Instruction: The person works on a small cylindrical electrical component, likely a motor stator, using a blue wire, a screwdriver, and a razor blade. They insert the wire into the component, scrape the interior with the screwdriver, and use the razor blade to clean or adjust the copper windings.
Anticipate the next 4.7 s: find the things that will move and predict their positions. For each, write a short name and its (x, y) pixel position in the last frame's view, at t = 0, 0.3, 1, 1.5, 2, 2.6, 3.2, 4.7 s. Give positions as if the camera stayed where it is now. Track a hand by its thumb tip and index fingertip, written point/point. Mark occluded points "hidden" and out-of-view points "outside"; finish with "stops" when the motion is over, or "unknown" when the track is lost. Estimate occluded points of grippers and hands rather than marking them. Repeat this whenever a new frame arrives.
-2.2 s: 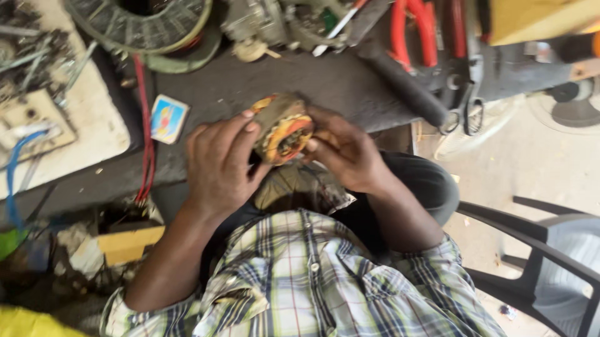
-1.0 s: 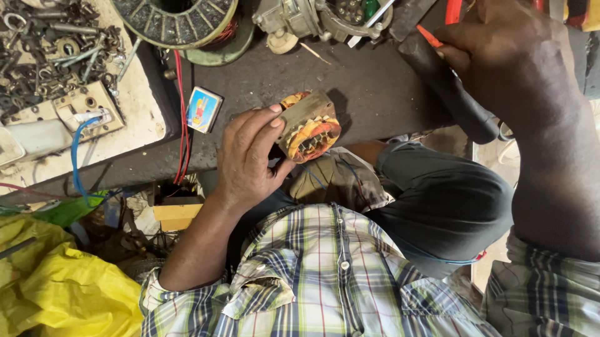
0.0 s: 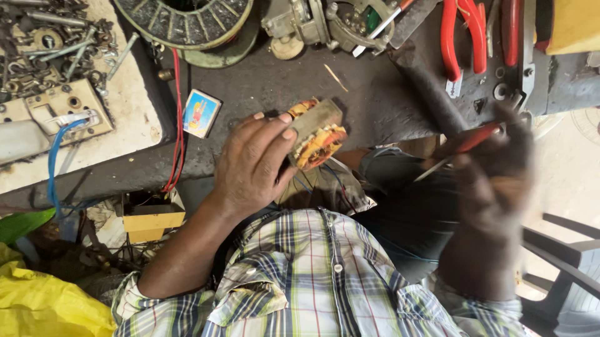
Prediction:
small orange-handled screwdriver: (461, 149) (401, 155) (371, 157) (365, 156) (367, 158) (367, 160) (368, 161) (338, 161)
left hand: (298, 166)/(292, 135) (300, 166)/(291, 127) (302, 165)/(293, 127) (302, 163)/(294, 126) (301, 164)/(295, 125) (300, 163)/(292, 123) (303, 165)/(294, 133) (302, 167)/(291, 127)
right hand: (458, 159)/(499, 103) (399, 161)/(421, 131) (366, 163)/(380, 151) (361, 161)/(375, 151) (363, 162)/(376, 151) (363, 162)/(375, 153) (364, 166)/(376, 154) (320, 164)/(313, 148)

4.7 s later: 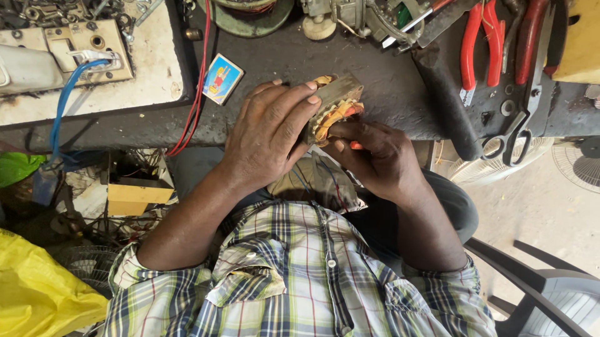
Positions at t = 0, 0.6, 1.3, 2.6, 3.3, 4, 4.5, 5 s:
copper-wound motor stator: (335, 107) (334, 107) (334, 109) (331, 108) (331, 108) (331, 106) (329, 106) (314, 101)
small orange-handled screwdriver: (354, 145) (356, 145) (432, 180) (367, 172) (353, 143) (346, 141) (360, 154) (415, 159)
left hand: (313, 149)/(316, 102) (313, 150)/(315, 101) (309, 143)/(314, 101) (312, 139)/(316, 107) (309, 136)/(318, 108) (309, 136)/(318, 105) (308, 142)/(313, 103) (298, 129)/(297, 91)
right hand: (336, 146)/(332, 129) (334, 145)/(334, 130) (419, 174)/(402, 156) (349, 173)/(349, 159) (354, 183)/(342, 160) (344, 181)/(335, 159) (355, 190)/(351, 173) (381, 190)/(383, 171)

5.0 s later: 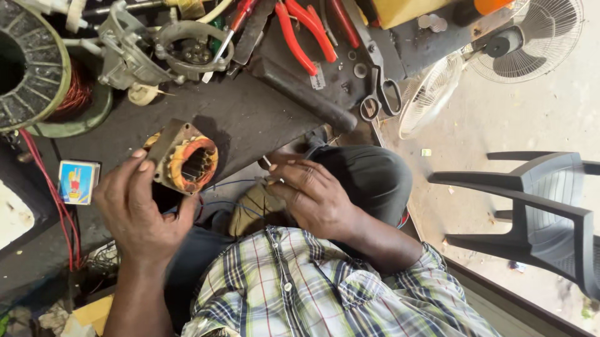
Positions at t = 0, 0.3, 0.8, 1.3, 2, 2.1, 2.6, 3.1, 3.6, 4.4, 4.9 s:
small orange-handled screwdriver: (270, 166) hidden hidden hidden hidden hidden outside stops
razor blade: (317, 79) hidden hidden hidden (313, 67) (314, 66) (311, 96) (308, 130) (229, 142) (224, 161) (223, 161)
left hand: (193, 185)/(150, 163) (194, 191)/(141, 153) (194, 191)/(141, 152) (202, 190)/(139, 148) (201, 186)/(135, 146) (200, 186)/(134, 145) (199, 184)/(127, 144) (199, 186)/(132, 147) (206, 182)/(138, 137) (209, 178)/(140, 130) (209, 179)/(140, 132)
right hand: (290, 196)/(273, 183) (318, 88)/(308, 70) (313, 81)/(298, 47) (316, 82)/(313, 55) (315, 77)/(306, 47) (316, 73)/(307, 48) (326, 75)/(322, 53) (317, 131)/(318, 124) (236, 150)/(236, 135) (233, 162)/(233, 153) (230, 163)/(231, 154)

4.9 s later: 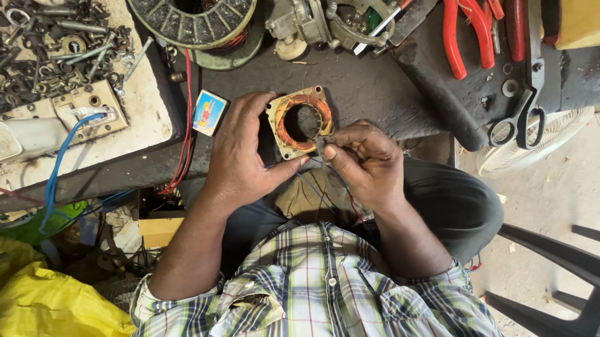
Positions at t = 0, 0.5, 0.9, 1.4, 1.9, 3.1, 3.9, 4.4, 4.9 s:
razor blade: (323, 147) (322, 148) (322, 149) (317, 152) (314, 156) (314, 159) (312, 158) (315, 163) (316, 161)
left hand: (305, 159)/(270, 93) (304, 160)/(271, 92) (304, 161)/(271, 91) (298, 166)/(269, 91) (296, 169)/(267, 94) stops
right hand: (328, 152)/(334, 144) (328, 152)/(330, 141) (328, 150)/(330, 146) (323, 153)/(325, 150) (321, 156)/(321, 152) (319, 160)/(321, 155) (317, 160)/(318, 156) (320, 163)/(322, 157) (320, 162)/(327, 155)

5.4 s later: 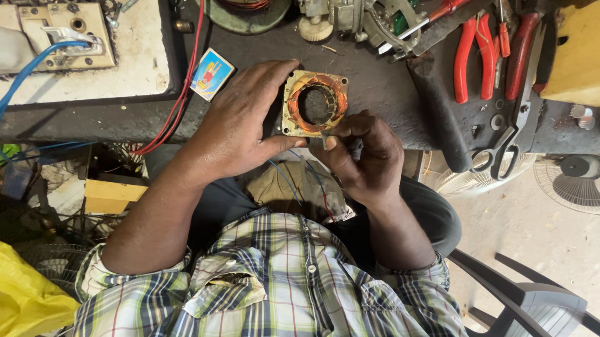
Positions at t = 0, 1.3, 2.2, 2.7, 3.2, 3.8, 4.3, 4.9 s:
copper-wound motor stator: (315, 104) (313, 103) (313, 105) (312, 100) (324, 96) (329, 93) (325, 89) (324, 90)
left hand: (301, 145)/(292, 59) (300, 145)/(291, 60) (301, 146)/(291, 61) (293, 139)/(286, 53) (302, 130)/(313, 105) (316, 126)/(326, 102) (318, 122)/(321, 100) (313, 115)/(329, 91)
right hand: (328, 139)/(341, 135) (324, 143)/(334, 141) (324, 142)/(328, 137) (315, 155)/(313, 140) (340, 158)/(346, 151) (344, 154)/(353, 147) (341, 153)/(349, 144) (338, 156)/(347, 147)

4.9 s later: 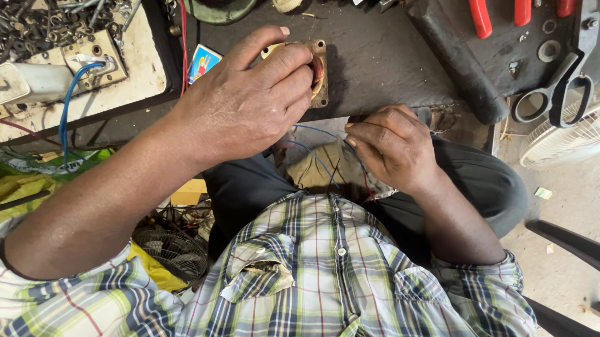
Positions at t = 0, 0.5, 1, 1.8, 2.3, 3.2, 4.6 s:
copper-wound motor stator: (300, 74) (301, 71) (307, 74) (307, 76) (310, 71) (287, 75) (287, 75)
razor blade: hidden hidden hidden hidden hidden (299, 130) (299, 145)
left hand: (295, 102)/(307, 73) (296, 98)/(301, 80) (298, 102)/(291, 80) (297, 98)/(296, 81) (291, 92)/(285, 79) (284, 108)/(273, 94) (281, 120)/(274, 110)
right hand: (348, 139)/(352, 128) (348, 142)/(350, 130) (349, 142)/(351, 130) (348, 145)/(348, 131) (322, 157)/(318, 118) (307, 147)/(301, 114) (309, 157)/(299, 140)

